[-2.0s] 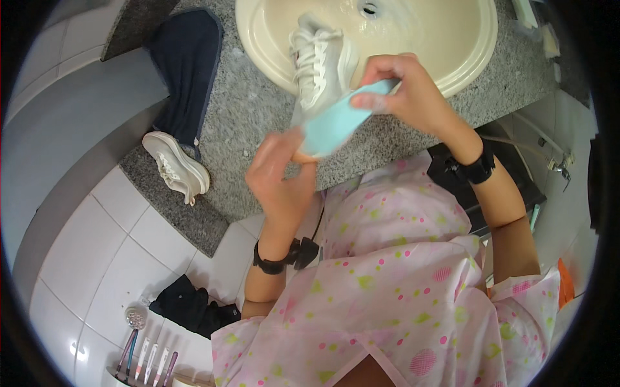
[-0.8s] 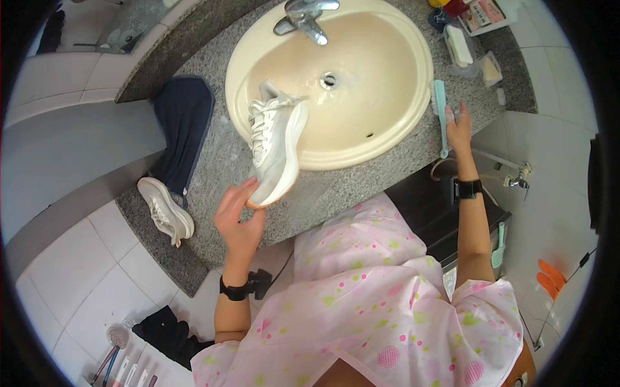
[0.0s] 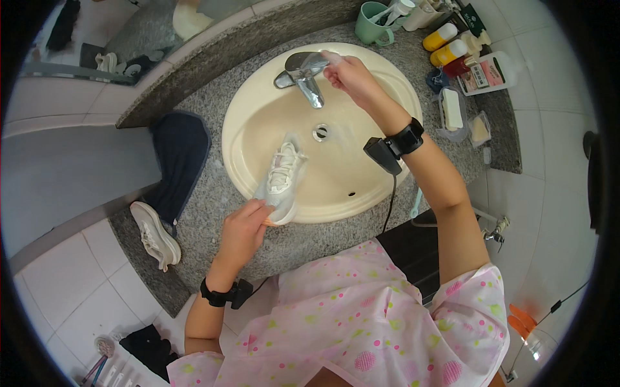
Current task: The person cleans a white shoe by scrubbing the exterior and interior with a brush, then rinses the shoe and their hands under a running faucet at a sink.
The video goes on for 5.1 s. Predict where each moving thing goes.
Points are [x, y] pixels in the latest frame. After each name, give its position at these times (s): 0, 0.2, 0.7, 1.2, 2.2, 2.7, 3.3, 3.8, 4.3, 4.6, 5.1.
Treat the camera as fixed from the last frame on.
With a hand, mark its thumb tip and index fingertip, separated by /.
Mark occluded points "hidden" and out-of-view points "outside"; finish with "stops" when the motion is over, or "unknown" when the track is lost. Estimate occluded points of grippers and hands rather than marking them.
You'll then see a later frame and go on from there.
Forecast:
white sneaker with orange sole: [282, 181] [277, 177] [268, 175] [271, 173] [278, 177] [277, 176] [294, 156] [315, 132] [304, 133] [301, 136] [300, 137]
left hand: [264, 223]/[272, 208] [261, 220]/[268, 204] [254, 215]/[258, 200] [257, 214]/[262, 200] [259, 220]/[266, 206] [259, 219]/[265, 203] [269, 193]/[275, 182] [287, 162]/[289, 159] [265, 148]/[260, 140] [275, 156]/[266, 148] [274, 157]/[265, 148]
right hand: [328, 60]/[323, 68] [345, 64]/[329, 71] [339, 88]/[309, 108] [310, 110]/[299, 116] [337, 102]/[321, 104] [330, 109]/[316, 111] [319, 124]/[318, 127] [335, 108]/[324, 116] [326, 114]/[324, 115] stops

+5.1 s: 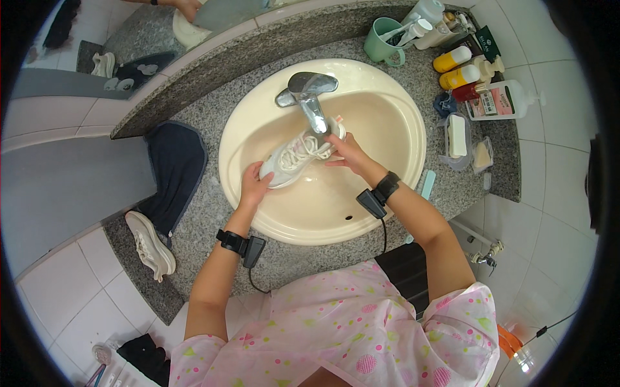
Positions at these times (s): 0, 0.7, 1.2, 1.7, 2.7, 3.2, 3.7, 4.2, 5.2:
white sneaker with orange sole: [300, 155] [302, 155] [307, 153] [323, 147] [312, 149] [299, 154] [295, 166] [294, 166] [289, 185]
light blue scrub brush: [427, 190] [427, 190] [427, 190] [427, 190] [427, 190] [426, 193] [353, 161] [331, 156] [339, 160]
left hand: [273, 174]/[263, 163] [273, 174]/[263, 162] [277, 171]/[266, 157] [290, 162]/[281, 146] [286, 159]/[276, 146] [272, 161]/[269, 145] [263, 176]/[270, 157] [264, 176]/[269, 157] [263, 196]/[268, 175]
right hand: [326, 137]/[328, 136] [329, 140]/[331, 140] [336, 140]/[334, 140] [356, 138]/[349, 134] [362, 154]/[361, 148] [421, 205]/[434, 191] [352, 158]/[349, 165] [326, 145]/[323, 151] [338, 150]/[333, 158]

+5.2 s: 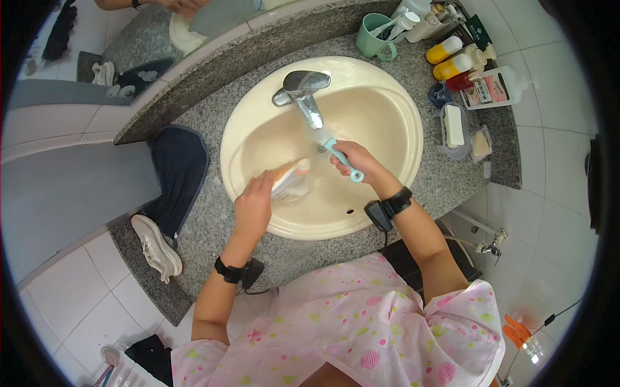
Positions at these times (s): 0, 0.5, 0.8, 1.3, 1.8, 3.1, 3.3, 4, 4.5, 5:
white sneaker with orange sole: [290, 181] [282, 185] [281, 185] [286, 183] [300, 171] [298, 153] [303, 154] [258, 173] [266, 174] [270, 171]
light blue scrub brush: [338, 155] [327, 160] [332, 155] [338, 151] [336, 151] [311, 149] [296, 158] [328, 154] [328, 143] [327, 159]
left hand: [265, 193]/[269, 172] [256, 200]/[259, 179] [256, 199]/[258, 178] [260, 197]/[263, 175] [274, 178]/[277, 161] [281, 157]/[271, 153] [280, 158]/[270, 157] [229, 178]/[218, 175] [243, 178]/[233, 176] [244, 175]/[235, 172]
right hand: [336, 145]/[332, 154] [340, 167]/[339, 164] [345, 166]/[344, 163] [336, 145]/[329, 149] [347, 169]/[340, 151] [324, 174]/[319, 149] [316, 181]/[309, 155] [339, 172]/[334, 157] [336, 157]/[331, 145] [336, 169]/[330, 149]

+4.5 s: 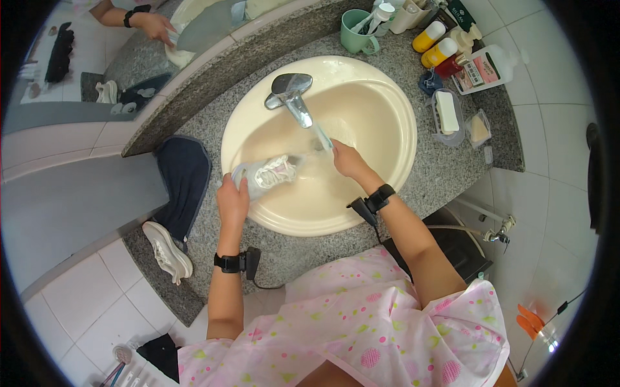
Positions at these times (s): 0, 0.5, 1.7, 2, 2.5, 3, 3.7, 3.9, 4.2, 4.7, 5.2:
white sneaker with orange sole: [266, 174] [271, 171] [282, 183] [279, 185] [284, 182] [282, 173] [284, 163] [284, 164] [299, 163] [322, 150] [331, 147]
light blue scrub brush: [325, 140] [326, 156] [345, 136] [293, 168] [312, 167] [307, 156] [331, 144] [340, 144] [357, 138] [355, 140] [372, 138]
left hand: [244, 180]/[235, 178] [246, 176]/[238, 174] [254, 194]/[254, 175] [253, 198]/[254, 181] [253, 199]/[252, 182] [267, 201]/[258, 173] [274, 180]/[254, 163] [263, 179]/[244, 163] [272, 174]/[260, 164] [301, 188]/[299, 161] [309, 177]/[312, 153]
right hand: [334, 154]/[329, 142] [335, 165]/[328, 146] [353, 159]/[351, 142] [308, 191]/[303, 169] [323, 189]/[317, 170] [320, 167]/[315, 153] [340, 156]/[338, 144] [349, 156]/[346, 144] [366, 153]/[364, 140] [366, 154]/[362, 141] [383, 156]/[380, 141]

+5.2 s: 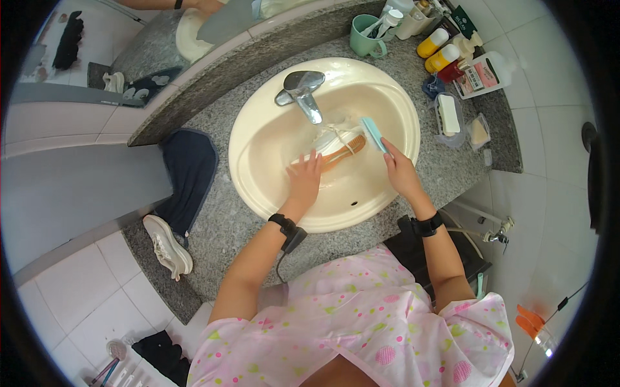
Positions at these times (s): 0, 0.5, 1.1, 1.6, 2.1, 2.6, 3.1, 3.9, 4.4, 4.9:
white sneaker with orange sole: [334, 147] [328, 132] [318, 149] [310, 158] [331, 154] [313, 163] [311, 166] [299, 170] [292, 172] [295, 173]
light blue scrub brush: [376, 137] [379, 145] [409, 152] [423, 168] [424, 168] [428, 162] [425, 157] [357, 132] [311, 154] [317, 156]
left hand: [312, 177]/[316, 152] [316, 168]/[299, 135] [303, 177]/[290, 160] [286, 178]/[279, 153] [311, 185]/[306, 153] [284, 183]/[285, 158] [284, 188]/[285, 164] [280, 191]/[270, 169] [276, 185]/[267, 181] [276, 186]/[268, 179]
right hand: [386, 155]/[383, 141] [390, 163]/[387, 148] [413, 170]/[415, 154] [419, 186]/[429, 173] [423, 171]/[434, 151] [331, 108]/[318, 80] [417, 165]/[426, 142] [364, 147]/[359, 134] [321, 179]/[313, 162] [330, 174]/[318, 156]

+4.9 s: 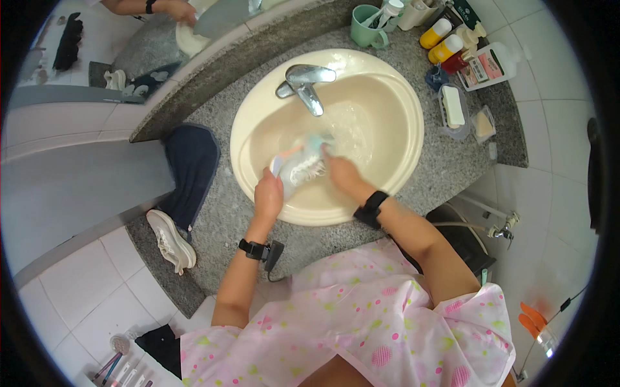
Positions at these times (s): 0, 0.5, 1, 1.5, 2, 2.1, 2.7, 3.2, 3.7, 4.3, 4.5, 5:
white sneaker with orange sole: [298, 164] [301, 169] [303, 168] [301, 164] [315, 160] [316, 158] [294, 156] [289, 161] [294, 163] [290, 166] stops
light blue scrub brush: [321, 147] [313, 151] [315, 148] [339, 147] [339, 147] [335, 163] [333, 151] [314, 155] [309, 151] [346, 139] [327, 151] [303, 161]
left hand: [280, 177]/[272, 170] [279, 183]/[275, 167] [279, 182]/[275, 166] [284, 186]/[276, 160] [301, 202]/[291, 176] [311, 202]/[296, 175] [291, 192]/[279, 168] [294, 196]/[278, 182] [296, 195]/[284, 187] [282, 191]/[271, 177] stops
right hand: [334, 165]/[322, 147] [330, 163]/[320, 146] [326, 172]/[314, 151] [349, 155]/[343, 140] [349, 158]/[341, 145] [346, 167]/[338, 158] [346, 166]/[337, 152] [332, 177]/[321, 157] [321, 174]/[307, 157] [356, 156]/[350, 142] [338, 165]/[330, 150] [325, 167]/[312, 151]

